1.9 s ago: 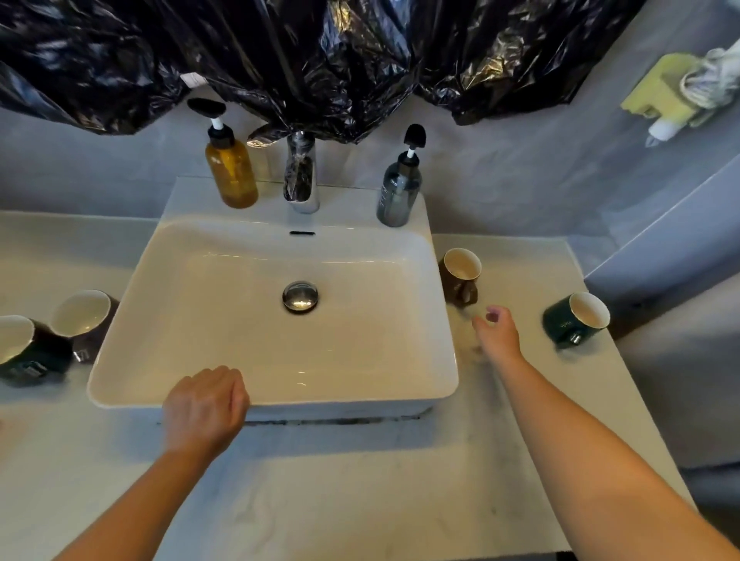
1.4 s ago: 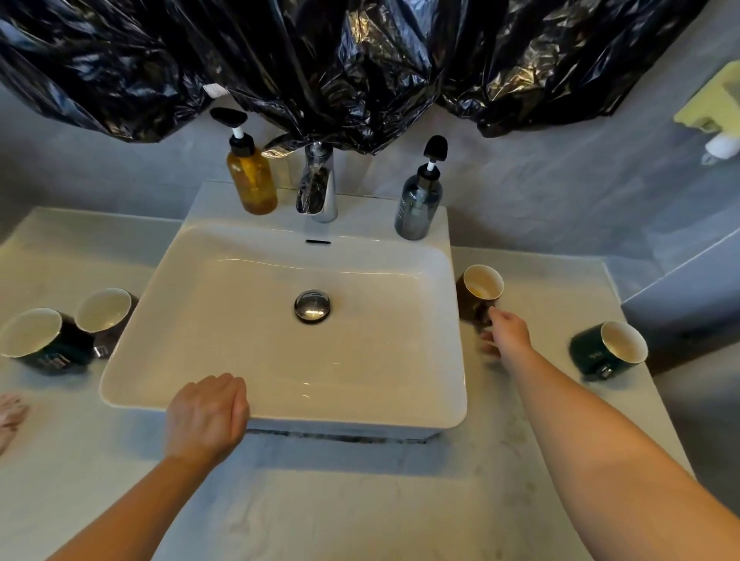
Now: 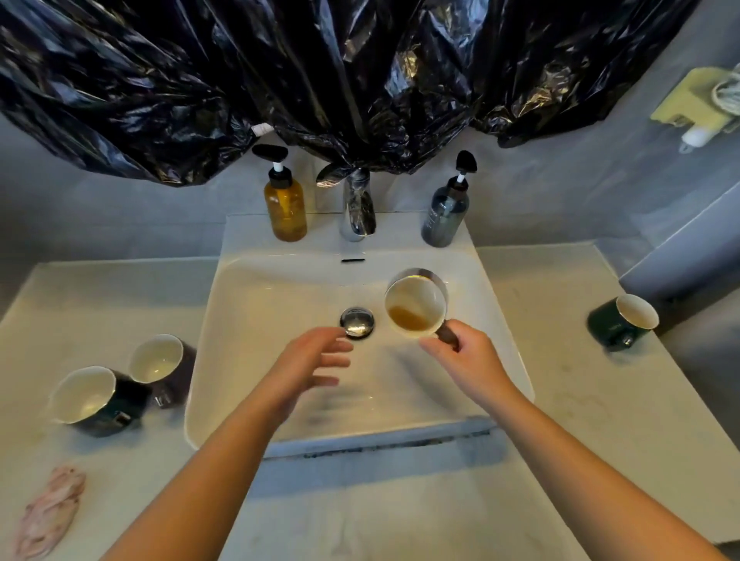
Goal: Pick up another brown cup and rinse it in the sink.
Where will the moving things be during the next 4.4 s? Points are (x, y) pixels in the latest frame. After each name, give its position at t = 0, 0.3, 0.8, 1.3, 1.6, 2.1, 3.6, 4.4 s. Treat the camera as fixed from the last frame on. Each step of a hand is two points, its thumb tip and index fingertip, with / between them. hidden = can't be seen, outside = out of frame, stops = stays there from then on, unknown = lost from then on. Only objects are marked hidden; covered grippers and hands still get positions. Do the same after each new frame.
brown ceramic cup: (416, 302) (375, 316) (373, 305) (377, 303) (375, 299) (370, 275) (362, 274) (367, 281)
left hand: (339, 330)/(349, 335) (364, 292)/(367, 316) (375, 327)/(351, 284) (339, 280)/(341, 286) (313, 217)/(322, 185) (324, 175)/(344, 169) (345, 292)/(352, 288) (342, 316)/(361, 310)
right hand: (419, 338)/(434, 350) (388, 360)/(405, 359) (406, 339)/(406, 325) (394, 327)/(395, 335) (392, 313)/(392, 328) (388, 288)/(389, 305) (377, 290)/(380, 302) (373, 281)/(393, 261)

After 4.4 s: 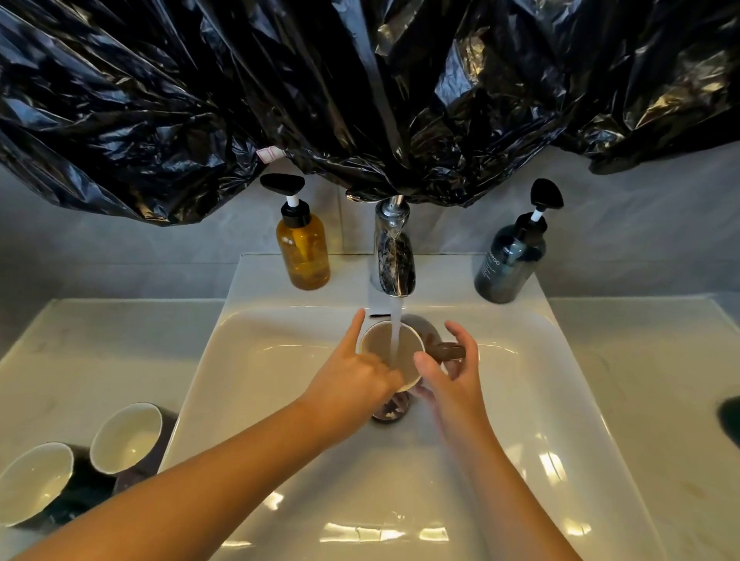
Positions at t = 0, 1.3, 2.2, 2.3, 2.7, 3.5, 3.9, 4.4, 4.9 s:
brown ceramic cup: (400, 352) (398, 373) (398, 365) (397, 359) (394, 377) (410, 380) (387, 365) (387, 372) (392, 364)
left hand: (366, 393)/(392, 386) (370, 398)/(392, 390) (362, 417)/(384, 406) (373, 411)/(393, 394) (351, 403)/(389, 388) (381, 400)/(414, 386) (370, 396)/(379, 379) (381, 366)/(392, 357) (375, 362)/(396, 348)
right hand: (408, 355)/(437, 324) (401, 365)/(414, 337) (409, 364)/(414, 335) (411, 360)/(413, 332) (397, 367)/(408, 342) (416, 362)/(404, 352) (411, 357)/(403, 335) (393, 362)/(399, 333) (395, 373)/(411, 328)

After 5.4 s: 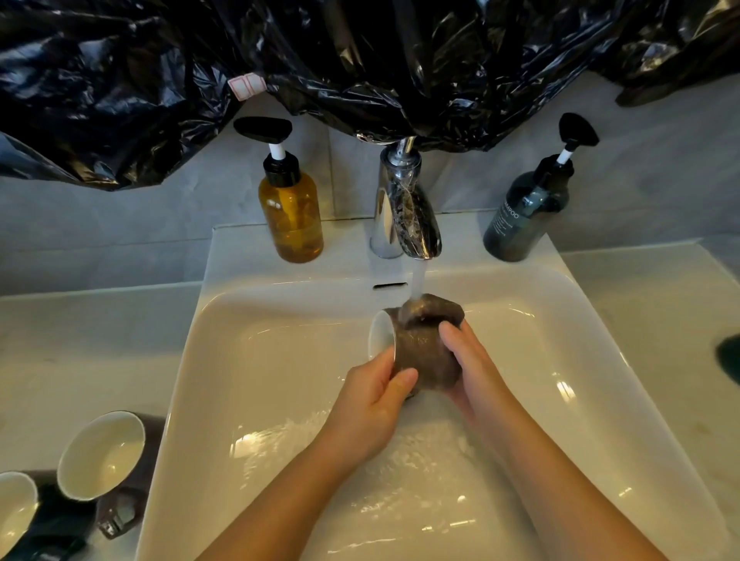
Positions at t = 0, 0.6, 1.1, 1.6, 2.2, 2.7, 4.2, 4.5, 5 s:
brown ceramic cup: (416, 345) (409, 343) (407, 339) (394, 333) (391, 334) (406, 340) (393, 335) (391, 334) (407, 345)
left hand: (410, 368)/(426, 360) (403, 359)/(424, 348) (397, 358)/(412, 333) (352, 333)/(385, 320) (379, 379)/(393, 327) (409, 372)/(423, 344) (366, 322)/(386, 310) (338, 318)/(378, 312) (419, 376)/(406, 369)
right hand: (433, 324)/(418, 312) (425, 329)/(425, 299) (416, 340)/(427, 297) (401, 357)/(425, 293) (420, 361)/(413, 303) (425, 331)/(409, 309) (400, 370)/(417, 300) (393, 381)/(408, 299) (430, 324)/(413, 315)

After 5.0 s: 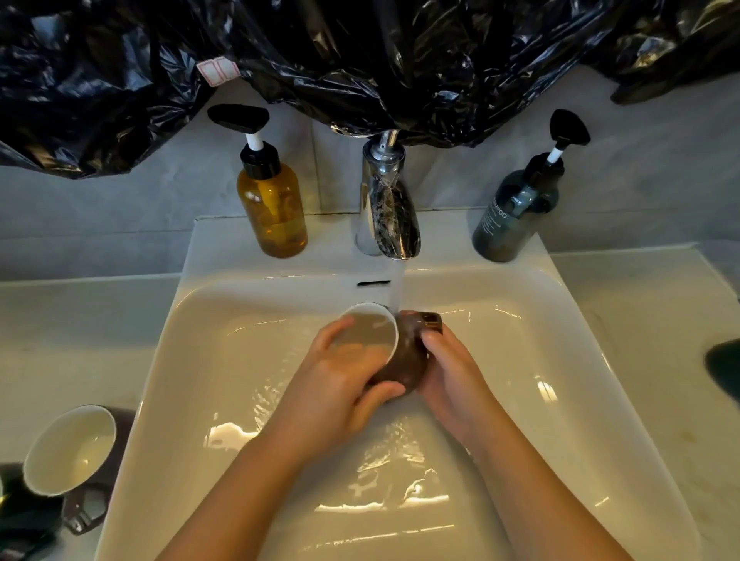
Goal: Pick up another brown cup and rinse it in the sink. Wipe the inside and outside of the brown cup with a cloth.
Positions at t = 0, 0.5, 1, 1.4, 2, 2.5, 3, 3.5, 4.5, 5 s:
brown ceramic cup: (386, 346) (386, 338) (392, 345) (404, 336) (393, 343) (403, 361) (341, 407) (305, 444) (208, 547) (196, 560)
chrome faucet lever: (357, 130) (357, 130) (357, 130) (355, 125) (352, 147) stops
left hand: (397, 378)/(385, 371) (411, 377)/(363, 281) (356, 261)/(336, 193) (344, 209)/(333, 104) (308, 242)/(317, 152) (387, 393)/(361, 335) (350, 412)/(308, 365) (309, 384)/(271, 414) outside outside
right hand: (411, 325)/(395, 315) (425, 339)/(416, 329) (417, 356)/(422, 367) (426, 345)/(429, 359) (417, 352)/(421, 365) (446, 359)/(458, 383) (399, 401)/(417, 438) (353, 436)/(331, 435) outside outside

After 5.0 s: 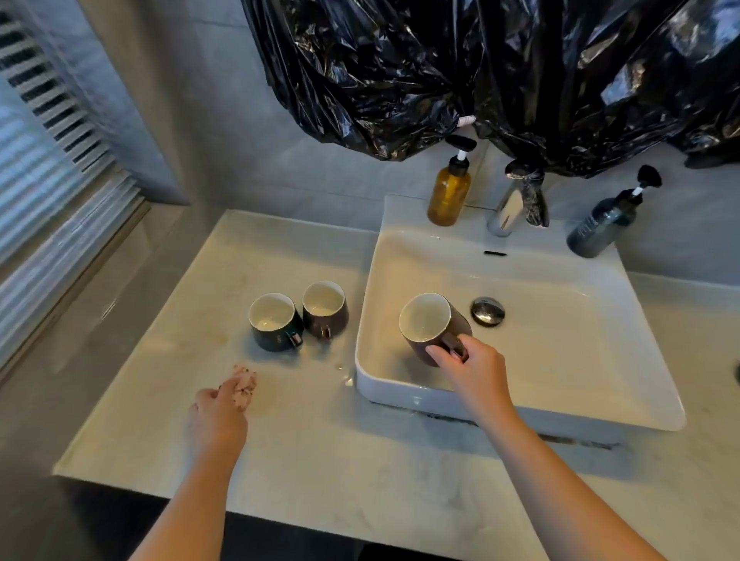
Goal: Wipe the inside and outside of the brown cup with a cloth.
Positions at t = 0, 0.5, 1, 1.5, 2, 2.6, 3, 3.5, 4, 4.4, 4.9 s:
brown ceramic cup: (434, 327) (452, 329) (510, 344) (522, 336) (529, 330) (518, 328) (516, 333) (509, 346) (509, 345) (510, 341) (514, 347)
pink patterned cloth: (239, 387) (315, 341) (471, 333) (477, 323) (486, 320) (490, 321) (479, 325) (472, 345) (478, 337) (480, 345) (479, 352)
left hand: (226, 414)/(233, 380) (312, 363)/(314, 335) (494, 350)/(501, 319) (505, 375)/(531, 343) (498, 363)/(525, 344) (493, 348)/(530, 322) (511, 340)/(519, 325) (510, 336)/(524, 353) (512, 350)/(525, 349) (527, 374)/(546, 369) (537, 352)/(538, 368)
right hand: (430, 346)/(453, 365) (452, 349)/(478, 368) (498, 369)/(532, 383) (525, 367)/(535, 371) (532, 358)/(559, 369) (524, 356)/(549, 369) (513, 362)/(531, 368) (507, 373)/(543, 381) (509, 371)/(530, 378) (516, 369)/(535, 376) (523, 370)/(531, 369)

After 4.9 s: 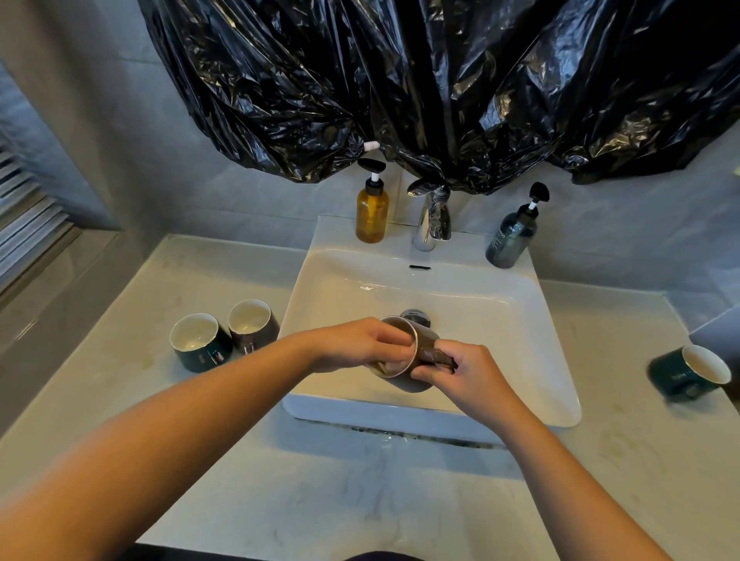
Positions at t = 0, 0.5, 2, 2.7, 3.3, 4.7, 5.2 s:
brown ceramic cup: (404, 352) (403, 349) (420, 348) (418, 335) (418, 341) (414, 346) (406, 340)
pink patterned cloth: (393, 361) (399, 351) (421, 357) (424, 348) (421, 356) (414, 364) (413, 353)
left hand: (417, 354)/(414, 369) (408, 349)/(423, 353) (411, 384)/(422, 369) (403, 376)/(420, 355) (385, 370)/(427, 349) (395, 377)/(410, 361) (385, 376)/(403, 360)
right hand: (413, 373)/(418, 372) (413, 366)/(427, 369) (431, 340)/(448, 342) (423, 329)/(438, 299) (426, 323)/(439, 288) (415, 339)/(420, 314) (416, 328)/(409, 311)

